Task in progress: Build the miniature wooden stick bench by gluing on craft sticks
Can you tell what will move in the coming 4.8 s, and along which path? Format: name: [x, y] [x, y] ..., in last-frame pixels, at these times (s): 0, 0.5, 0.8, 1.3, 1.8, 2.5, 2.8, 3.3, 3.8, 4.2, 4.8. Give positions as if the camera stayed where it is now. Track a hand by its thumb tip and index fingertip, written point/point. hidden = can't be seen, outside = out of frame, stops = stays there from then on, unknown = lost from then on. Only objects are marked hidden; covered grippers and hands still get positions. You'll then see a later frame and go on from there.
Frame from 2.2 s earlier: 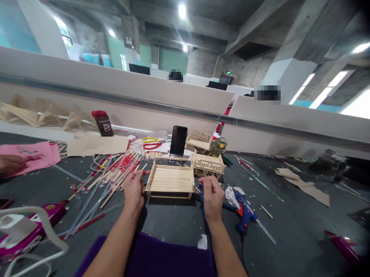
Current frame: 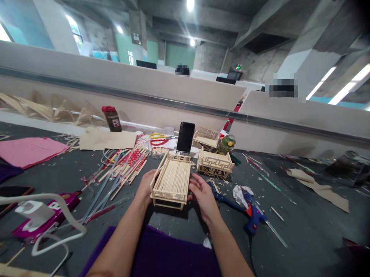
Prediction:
miniature wooden stick bench: [173, 181] [173, 178] [173, 177] [174, 173] [176, 175] [177, 175] [178, 177] [176, 177] [177, 177] [179, 174] [179, 174]
right hand: [189, 183]/[192, 174] [187, 189]/[189, 198] [183, 189]/[182, 198] [184, 182]/[184, 184] [195, 177]/[195, 182] [197, 190]/[196, 175] [197, 189]/[195, 174] [196, 190]/[194, 176] [198, 192]/[196, 179] [204, 185]/[202, 178] [208, 185]/[203, 181]

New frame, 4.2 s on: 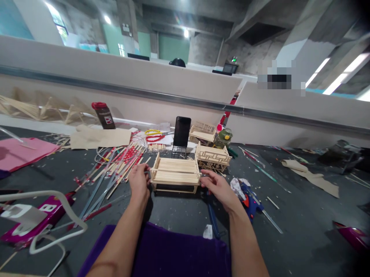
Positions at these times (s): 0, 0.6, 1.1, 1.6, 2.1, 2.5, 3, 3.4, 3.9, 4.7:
short wooden stick: hidden [194, 183] [195, 173] [198, 185] [197, 185] [193, 181] [195, 182] [195, 184] [196, 189] [198, 184]
left hand: [147, 164]/[147, 167] [187, 189]/[191, 187] [171, 169]/[183, 166] [197, 185]/[197, 186] [195, 186]/[198, 187] [190, 182]/[193, 182] [190, 181]/[192, 181] [190, 183]/[192, 183] [196, 190]/[203, 184] [194, 185]/[196, 186]
right hand: [201, 179]/[199, 172] [205, 179]/[200, 175] [202, 177]/[198, 173] [217, 174]/[217, 172] [199, 185]/[200, 175] [220, 168]/[219, 177] [200, 182]/[202, 177] [204, 181]/[208, 186] [197, 186]/[196, 191] [203, 183]/[202, 189]

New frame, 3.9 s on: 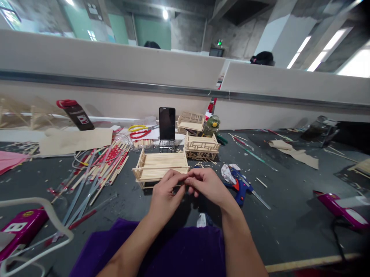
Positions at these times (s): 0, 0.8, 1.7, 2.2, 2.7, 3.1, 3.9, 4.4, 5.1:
short wooden stick: [183, 182] [186, 177] [185, 185] [179, 192] [176, 187] [179, 184] [178, 183] [182, 190] [181, 182]
left hand: [184, 183]/[190, 176] [181, 179]/[184, 179] [185, 191]/[189, 178] [189, 199]/[190, 171] [185, 189]/[182, 189] [182, 186]/[180, 186] [182, 184]/[177, 185] [186, 190]/[182, 192] [183, 182]/[179, 183]
right hand: [183, 180]/[183, 185] [191, 175]/[190, 181] [189, 182]/[189, 183] [184, 191]/[181, 193] [182, 188]/[183, 190] [181, 186]/[183, 187] [180, 185]/[183, 187] [200, 173]/[204, 168] [210, 162]/[209, 160]

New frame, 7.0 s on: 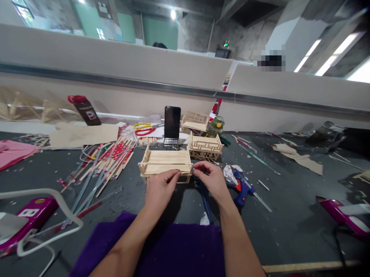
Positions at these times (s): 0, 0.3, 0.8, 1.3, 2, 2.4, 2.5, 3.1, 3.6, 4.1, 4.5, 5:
left hand: [178, 174]/[181, 174] [179, 173]/[182, 173] [180, 172]/[182, 174] [180, 172]/[182, 174] [185, 176]/[184, 178] [186, 176]/[187, 175] [185, 175]/[186, 176] [178, 172]/[181, 172] stops
right hand: [194, 171]/[193, 168] [193, 172]/[191, 170] [192, 173]/[191, 170] [191, 173]/[192, 170] [188, 176]/[189, 176] [187, 175]/[189, 176] [187, 175]/[188, 177] [194, 172]/[193, 175] [193, 171]/[191, 170] stops

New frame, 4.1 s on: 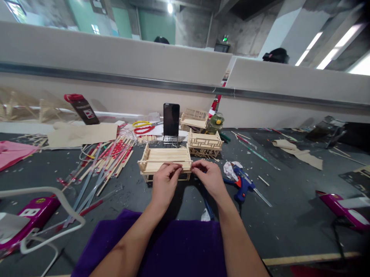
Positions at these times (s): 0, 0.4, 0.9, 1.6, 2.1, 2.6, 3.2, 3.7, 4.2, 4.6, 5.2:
blue hot glue gun: [243, 183] [243, 183] [243, 183] [243, 183] [243, 183] [243, 183] [243, 182] [241, 179] [240, 176] [243, 175] [245, 174]
right hand: [194, 169]/[191, 168] [192, 168]/[190, 167] [192, 168]/[190, 167] [195, 169]/[192, 167] [194, 168]/[191, 168] [217, 161]/[217, 160] [243, 185]/[247, 196] [242, 182]/[245, 182] [235, 181]/[239, 182] [235, 180]/[242, 181] [237, 178]/[245, 179]

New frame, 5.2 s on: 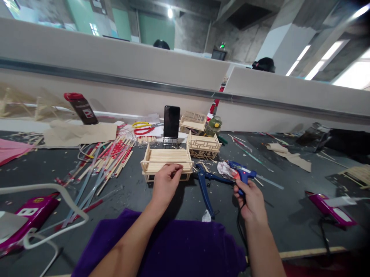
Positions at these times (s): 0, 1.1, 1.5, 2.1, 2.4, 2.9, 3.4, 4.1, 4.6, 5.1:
blue hot glue gun: [243, 174] [220, 185] [219, 182] [216, 182] [216, 182] [216, 182] [216, 182] [234, 178] stops
right hand: [234, 179]/[242, 179] [211, 190]/[210, 192] [212, 189]/[208, 193] [208, 188]/[206, 195] [208, 187]/[207, 195] [208, 188]/[208, 197] [208, 187]/[208, 198] [232, 179]/[230, 179] [235, 180]/[236, 178] [232, 186]/[239, 179]

